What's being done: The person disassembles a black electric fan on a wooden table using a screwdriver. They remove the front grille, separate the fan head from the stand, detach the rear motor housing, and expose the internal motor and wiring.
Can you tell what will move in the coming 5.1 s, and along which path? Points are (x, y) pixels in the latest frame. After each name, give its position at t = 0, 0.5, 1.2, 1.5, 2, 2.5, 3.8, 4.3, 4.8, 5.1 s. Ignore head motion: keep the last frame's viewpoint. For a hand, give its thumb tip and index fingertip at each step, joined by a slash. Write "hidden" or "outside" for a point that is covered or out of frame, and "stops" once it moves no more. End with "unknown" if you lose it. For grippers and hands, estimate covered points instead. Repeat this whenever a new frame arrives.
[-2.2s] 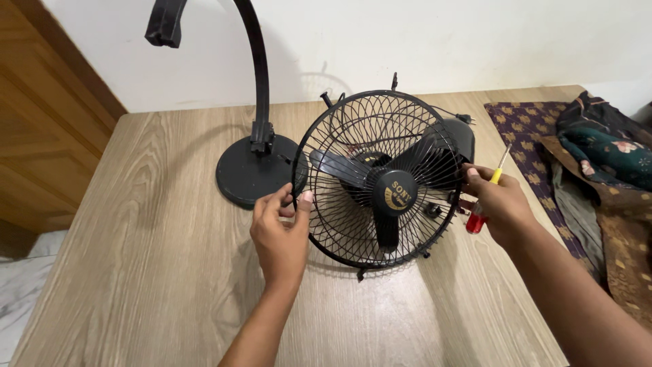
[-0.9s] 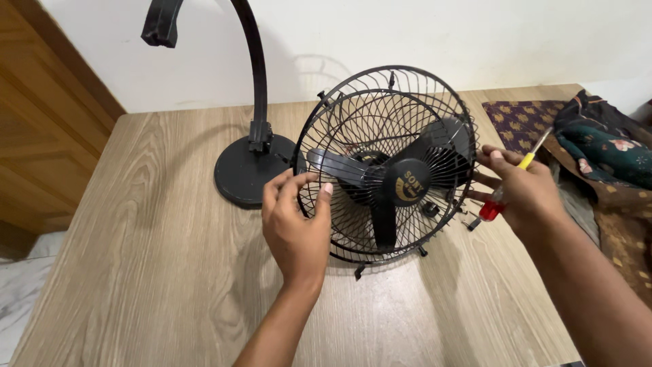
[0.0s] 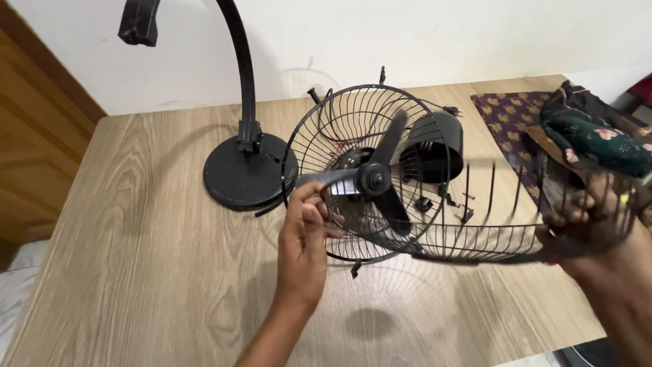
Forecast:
black wire front fan grille: (489, 219) (453, 287) (465, 291) (470, 287) (364, 278) (233, 289) (191, 235) (189, 236) (179, 234) (179, 234)
red and yellow screwdriver: (621, 202) (600, 274) (585, 319) (593, 315) (493, 275) (361, 266) (315, 253) (371, 249) (484, 195) (488, 171)
left hand: (311, 205)/(330, 190) (341, 236)/(347, 222) (368, 251)/(358, 230) (375, 240)/(371, 220) (252, 259)/(249, 235) (120, 255)/(126, 236) (122, 189)/(127, 178) (119, 170)/(126, 179) (267, 122)/(272, 140) (312, 139)/(308, 144)
right hand: (612, 180)/(585, 210) (608, 232)/(561, 239) (568, 270)/(539, 273) (574, 263)/(544, 273) (471, 236)/(447, 248) (321, 254)/(324, 266) (287, 237)/(292, 242) (345, 228)/(354, 258) (467, 169)/(456, 180) (460, 150)/(459, 158)

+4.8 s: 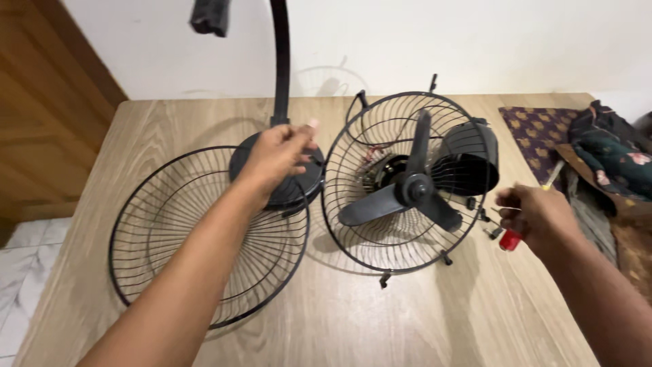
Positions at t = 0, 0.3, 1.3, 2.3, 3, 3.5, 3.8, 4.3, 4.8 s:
fan head with motor, blades and rear grille: (405, 183) (408, 179) (409, 181) (420, 183) (433, 141) (446, 157) (459, 189) (466, 227) (459, 232)
black plastic motor housing: (466, 158) (466, 158) (466, 158) (473, 147) (497, 132) (514, 136) (523, 151) (527, 163) (529, 168)
red and yellow screwdriver: (530, 210) (533, 185) (499, 189) (500, 179) (513, 168) (518, 170) (525, 184) (526, 195) (521, 205)
left hand: (314, 121)/(314, 139) (357, 141)/(348, 146) (353, 146)/(360, 148) (351, 149)/(358, 150) (348, 107)/(358, 105) (347, 151)/(377, 136) (365, 171)/(378, 164) (378, 238)/(389, 224) (373, 264)/(390, 241)
right hand: (511, 181)/(499, 193) (505, 161)/(500, 170) (487, 143)/(479, 167) (490, 115)/(483, 155) (511, 99)/(501, 140) (522, 104)/(505, 145) (524, 114)/(510, 154) (527, 124)/(502, 164) (518, 133)/(504, 172)

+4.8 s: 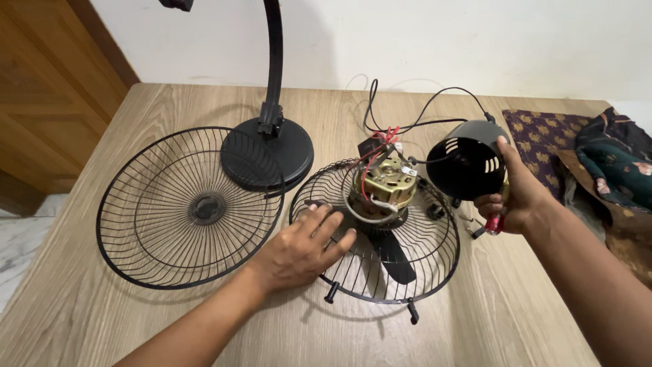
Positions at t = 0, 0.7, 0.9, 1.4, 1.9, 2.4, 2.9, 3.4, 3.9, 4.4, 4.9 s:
fan head with motor, blades and rear grille: (379, 212) (378, 212) (359, 220) stops
black plastic motor housing: (468, 160) (466, 162) (465, 162) (459, 162) (453, 165) (446, 165) (438, 153) stops
red and yellow screwdriver: (498, 212) (493, 214) (491, 215) (482, 217) (477, 218) (486, 212) (501, 219) (493, 229) (490, 227) (486, 223) (478, 217)
black capacitor with red wires: (370, 148) (370, 148) (370, 148) (370, 148) (367, 147) (364, 143) (387, 139) (405, 142) (411, 150) (408, 167) (393, 170)
left hand: (330, 249)/(349, 229) (315, 271)/(338, 226) (304, 269)/(340, 221) (346, 158)/(339, 138) (365, 150)/(362, 154) (354, 152)/(359, 144) (353, 155)/(352, 143) (358, 164)/(358, 143) (364, 170)/(365, 145) (383, 185)/(381, 160) (375, 190)/(375, 169)
right hand: (501, 137)/(484, 176) (486, 143)/(482, 177) (479, 148)/(481, 182) (469, 154)/(474, 188) (463, 156)/(461, 188) (474, 155)/(460, 187) (495, 207)/(499, 203) (488, 210)/(500, 210) (405, 156)/(404, 151) (392, 179)/(391, 171) (394, 194)/(395, 173)

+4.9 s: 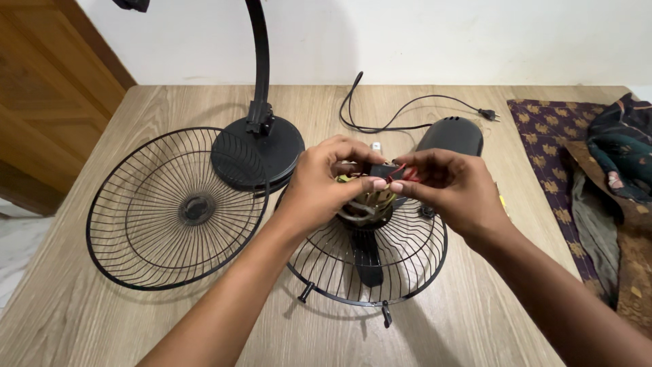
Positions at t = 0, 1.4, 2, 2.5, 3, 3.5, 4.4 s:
black capacitor with red wires: (384, 172) (373, 172) stops
left hand: (380, 185)/(380, 163) (365, 189)/(362, 166) (371, 187)/(363, 160) stops
right hand: (400, 188)/(401, 167) (390, 192)/(394, 181) (384, 194)/(390, 172) (386, 198)/(404, 164) (387, 190)/(384, 177) (390, 171)/(388, 163) (395, 175)/(397, 158)

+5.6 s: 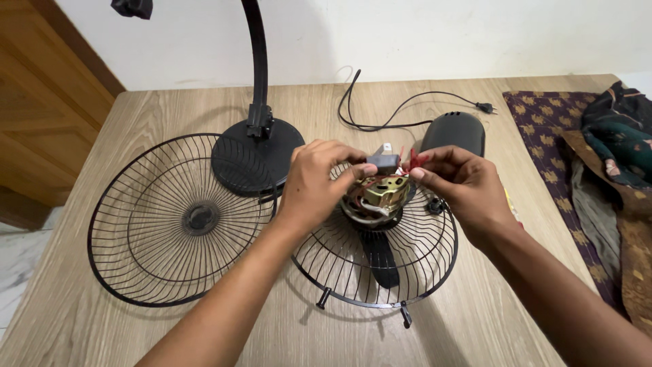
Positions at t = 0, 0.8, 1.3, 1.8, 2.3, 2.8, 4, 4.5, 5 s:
black capacitor with red wires: (383, 162) (387, 169) stops
left hand: (375, 171)/(362, 161) (378, 154)/(363, 170) (384, 190)/(377, 162) (388, 196)/(380, 164) (388, 181)/(375, 165) (389, 179)/(382, 164) (408, 155)/(404, 138) (405, 148)/(398, 136) (402, 146)/(396, 139)
right hand: (416, 174)/(416, 162) (421, 171)/(423, 153) (414, 167)/(418, 149) (407, 176)/(401, 164) (400, 170)/(402, 157) (407, 175)/(403, 153) (410, 154)/(408, 143) (449, 138)/(449, 129) (473, 124)/(485, 160)

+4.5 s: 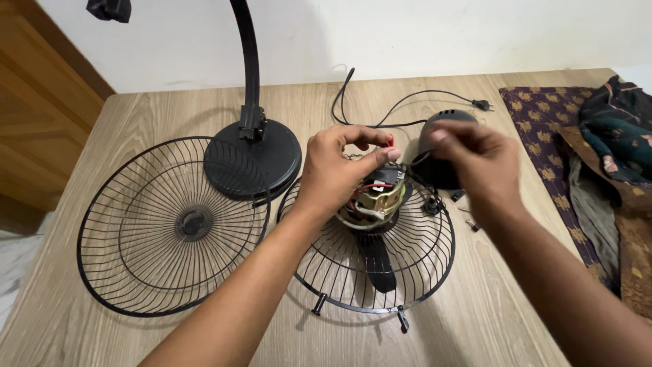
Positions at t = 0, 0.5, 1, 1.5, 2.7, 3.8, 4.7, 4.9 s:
black plastic motor housing: (444, 148) (447, 148) (450, 134) (442, 118) (403, 96) (392, 89) (395, 98) (391, 100)
left hand: (396, 152)/(390, 139) (393, 150)/(387, 142) (391, 152)/(387, 145) (382, 142)/(377, 137) (364, 127)/(364, 123) (385, 135)/(382, 121) (386, 115)/(391, 91) (379, 113)/(382, 98)
right hand: (442, 141)/(442, 131) (468, 124)/(480, 160) (481, 104)/(452, 143) (472, 89)/(432, 122) (464, 50)/(413, 92) (457, 62)/(405, 97) (456, 58)/(409, 96) (453, 52)/(400, 99)

